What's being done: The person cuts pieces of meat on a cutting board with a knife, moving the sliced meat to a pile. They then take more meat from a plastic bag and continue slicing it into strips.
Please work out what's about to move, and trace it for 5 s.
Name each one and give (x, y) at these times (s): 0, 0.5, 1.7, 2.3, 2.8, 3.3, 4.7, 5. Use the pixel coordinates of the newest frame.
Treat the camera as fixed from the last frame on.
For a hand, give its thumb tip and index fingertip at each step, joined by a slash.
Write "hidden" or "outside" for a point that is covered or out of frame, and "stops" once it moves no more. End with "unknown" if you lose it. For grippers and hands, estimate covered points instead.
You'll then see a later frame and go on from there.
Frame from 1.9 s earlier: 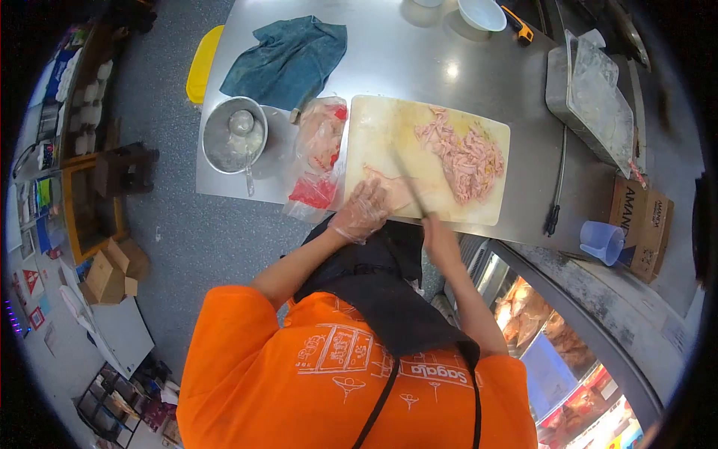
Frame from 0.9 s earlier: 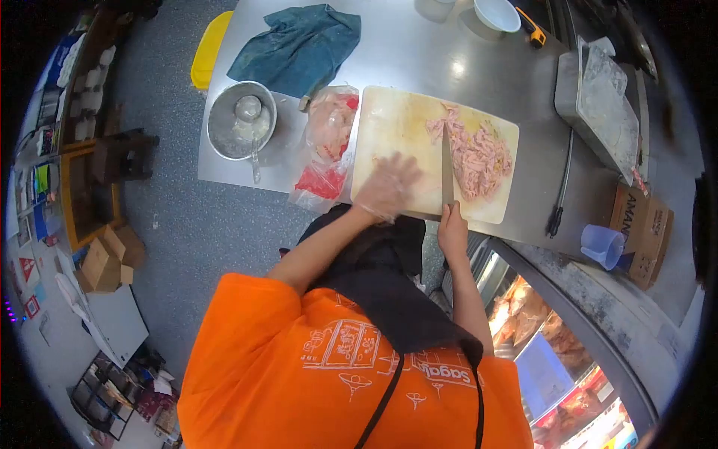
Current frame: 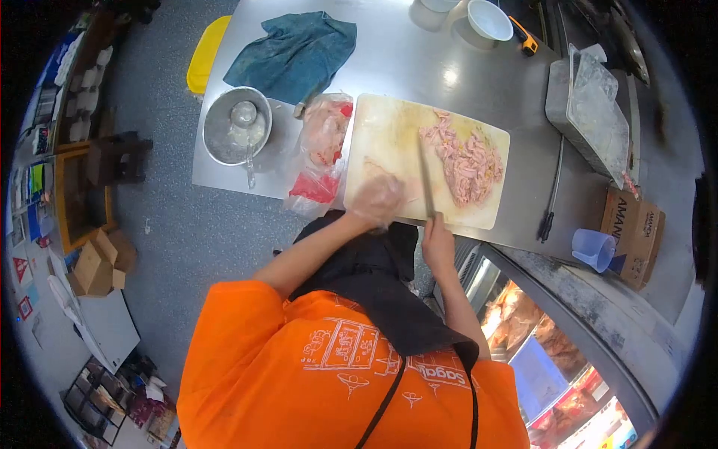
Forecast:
long kitchen knife: (427, 189) (417, 190) (401, 203) (424, 210) (467, 163) (433, 181) (387, 179) (384, 167)
flat pale piece of meat: (393, 184) (390, 182) (389, 183) (364, 174) (415, 174) (400, 181) (401, 174) (410, 174)
left hand: (392, 191)/(391, 182) (393, 207)/(393, 201) (385, 205)/(382, 200) (372, 162)/(371, 162) (392, 199)/(399, 190) (368, 210)/(376, 199) (375, 211)/(378, 200) (378, 195)/(376, 189)
right hand: (431, 219)/(434, 218) (419, 221)/(424, 217) (404, 233)/(411, 230) (424, 244)/(429, 241) (457, 204)/(460, 201) (433, 212)/(438, 209) (396, 212)/(403, 206) (395, 201)/(401, 199)

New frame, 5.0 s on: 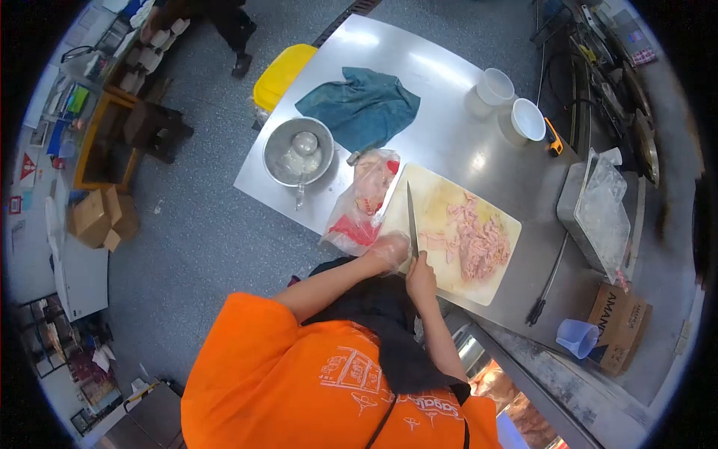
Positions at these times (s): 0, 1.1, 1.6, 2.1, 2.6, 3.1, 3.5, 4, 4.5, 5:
long kitchen knife: (413, 230) (430, 255) (432, 250) (446, 258) (452, 265) (445, 264) (447, 262) (440, 276) (440, 259) (431, 244)
long pink piece of meat: hidden (365, 173) (359, 175) (418, 243) (420, 241) (426, 233) (431, 234) (427, 249) (419, 251) (413, 249)
left hand: (400, 253)/(399, 248) (381, 187)/(385, 177) (374, 194)/(375, 183) (421, 245)/(427, 241) (416, 241)/(413, 231) (414, 219)/(409, 231) (420, 199)/(421, 194) (411, 258)/(413, 251) (409, 261)/(413, 254) (404, 258)/(416, 246)
right hand: (414, 261)/(420, 261) (426, 280)/(432, 277) (420, 281)/(430, 280) (438, 283)/(444, 282) (445, 291)/(450, 287) (440, 290)/(446, 287) (440, 289)/(445, 287) (434, 303)/(441, 297) (441, 289)/(445, 289) (428, 270)/(434, 269)

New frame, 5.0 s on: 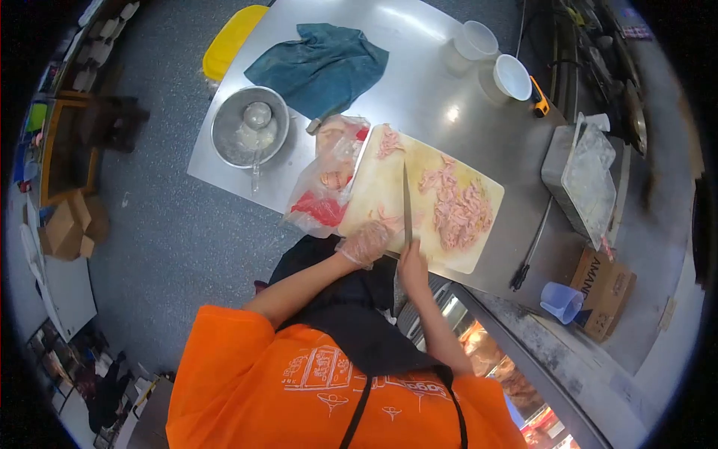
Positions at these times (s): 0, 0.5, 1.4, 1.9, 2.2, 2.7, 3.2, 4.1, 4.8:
long kitchen knife: (407, 214) (407, 226) (416, 223) (414, 231) (415, 225) (414, 228) (439, 235) (405, 249) (395, 237)
long pink piece of meat: (387, 221) (381, 223) (387, 206) (393, 200) (387, 203) (372, 215) (393, 219) (390, 219) (384, 218)
left hand: (378, 231)/(390, 218) (367, 238)/(367, 232) (392, 205)/(389, 199) (397, 205)/(395, 197) (397, 209)/(385, 202) (395, 217)/(380, 212) (383, 241)/(397, 229) (375, 241)/(377, 232) (366, 245)/(373, 232)
right hand: (405, 243)/(411, 241) (402, 257)/(409, 255) (407, 252)/(410, 250) (404, 259)/(411, 253) (403, 255)/(409, 252) (405, 258)/(413, 253) (425, 264)/(429, 258) (403, 273)/(409, 267) (398, 268)/(405, 265)

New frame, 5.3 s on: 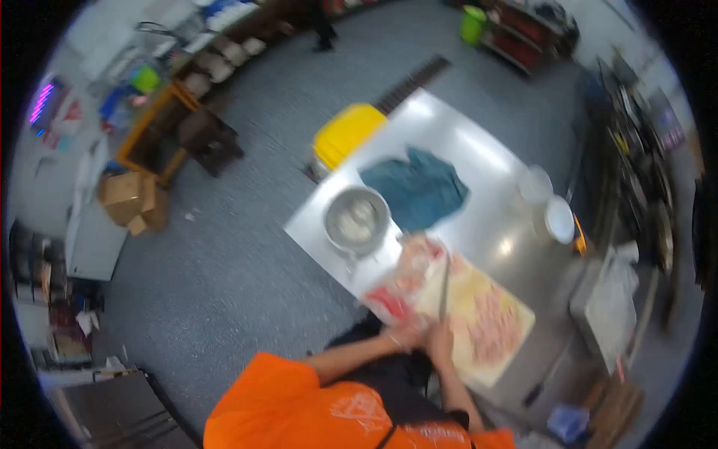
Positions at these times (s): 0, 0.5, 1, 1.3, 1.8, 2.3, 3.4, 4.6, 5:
long kitchen knife: (443, 299) (443, 303) (443, 309) (469, 349) (506, 366) (517, 374) (479, 339) (460, 342) (480, 341)
long pink piece of meat: (442, 323) (449, 324) (456, 324) (459, 324) hidden hidden hidden hidden hidden
ragged pink piece of meat: (458, 266) (458, 266) (458, 266) (458, 266) (458, 266) (458, 266) (439, 325) (444, 325) (453, 330)
left hand: (425, 335)/(426, 331) (428, 322)/(425, 320) (419, 321)/(415, 319) (456, 331)/(445, 324) (479, 327)/(479, 321) (503, 323)/(498, 320) (439, 327)/(431, 311) (452, 323)/(442, 323) (450, 333)/(453, 327)
right hand: (431, 325)/(439, 316) (434, 335)/(442, 330) (439, 342)/(443, 336) (460, 378)/(463, 375) (494, 388)/(493, 388) (505, 392)/(504, 390) (475, 372)/(478, 361) (462, 371)/(464, 365) (475, 367)/(477, 360)

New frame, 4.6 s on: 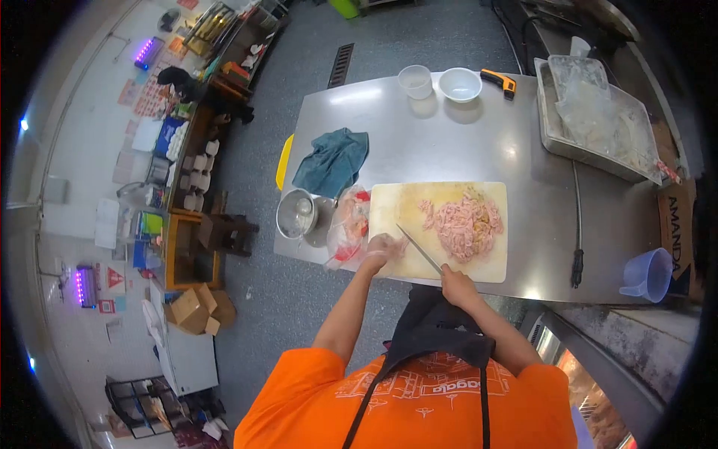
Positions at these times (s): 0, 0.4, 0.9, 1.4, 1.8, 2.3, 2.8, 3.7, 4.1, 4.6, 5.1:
long kitchen knife: (424, 254) (443, 242) (437, 237) (444, 245) (448, 251) (445, 245) (441, 234) (427, 231) (398, 205) (410, 230) (412, 257)
ragged pink piece of meat: (395, 247) (405, 246) (414, 243) (420, 236) (424, 240) (421, 244) (423, 245) (408, 252) (404, 262) (410, 259) (411, 260)
left hand: (402, 240)/(395, 246) (404, 250)/(408, 244) (421, 271)/(413, 259) (420, 248)/(419, 246) (426, 260)/(424, 248) (420, 266)/(420, 260) (413, 257)/(411, 254) (404, 277)/(402, 272) (404, 281)/(407, 272) (411, 277)/(415, 269) (400, 279)/(403, 275)
right hand: (447, 281)/(447, 274) (454, 270)/(458, 262) (450, 266)/(453, 262) (457, 280)/(459, 265) (460, 283)/(460, 262) (459, 278)/(462, 267) (444, 263)/(450, 260) (426, 257)/(435, 253) (404, 233)/(411, 227) (414, 257)/(423, 254) (423, 281)/(431, 278)

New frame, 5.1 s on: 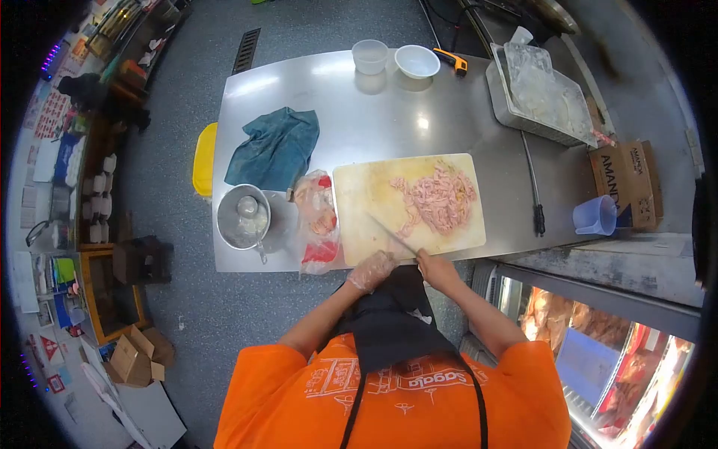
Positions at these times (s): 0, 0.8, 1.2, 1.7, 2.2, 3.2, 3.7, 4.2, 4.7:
long kitchen knife: (397, 239) (411, 247) (447, 218) (420, 231) (418, 220) (414, 221) (408, 226) (406, 224) (402, 230)
ragged pink piece of meat: (397, 242) (406, 226) hidden hidden hidden hidden hidden hidden hidden
left hand: (390, 265)/(392, 260) (386, 261)/(386, 258) (361, 219)/(352, 213) (332, 226)/(327, 221) (328, 218)/(326, 221) (392, 213)/(387, 223) (375, 219)/(371, 220) (369, 230)/(368, 227) (368, 239)/(372, 216)
right hand: (418, 261)/(422, 255) (432, 267)/(435, 263) (453, 247)/(455, 244) (428, 253)/(426, 241) (413, 215)/(412, 204) (402, 204)/(403, 196) (402, 206)/(404, 199) (407, 215)/(409, 210) (429, 242)/(433, 237)

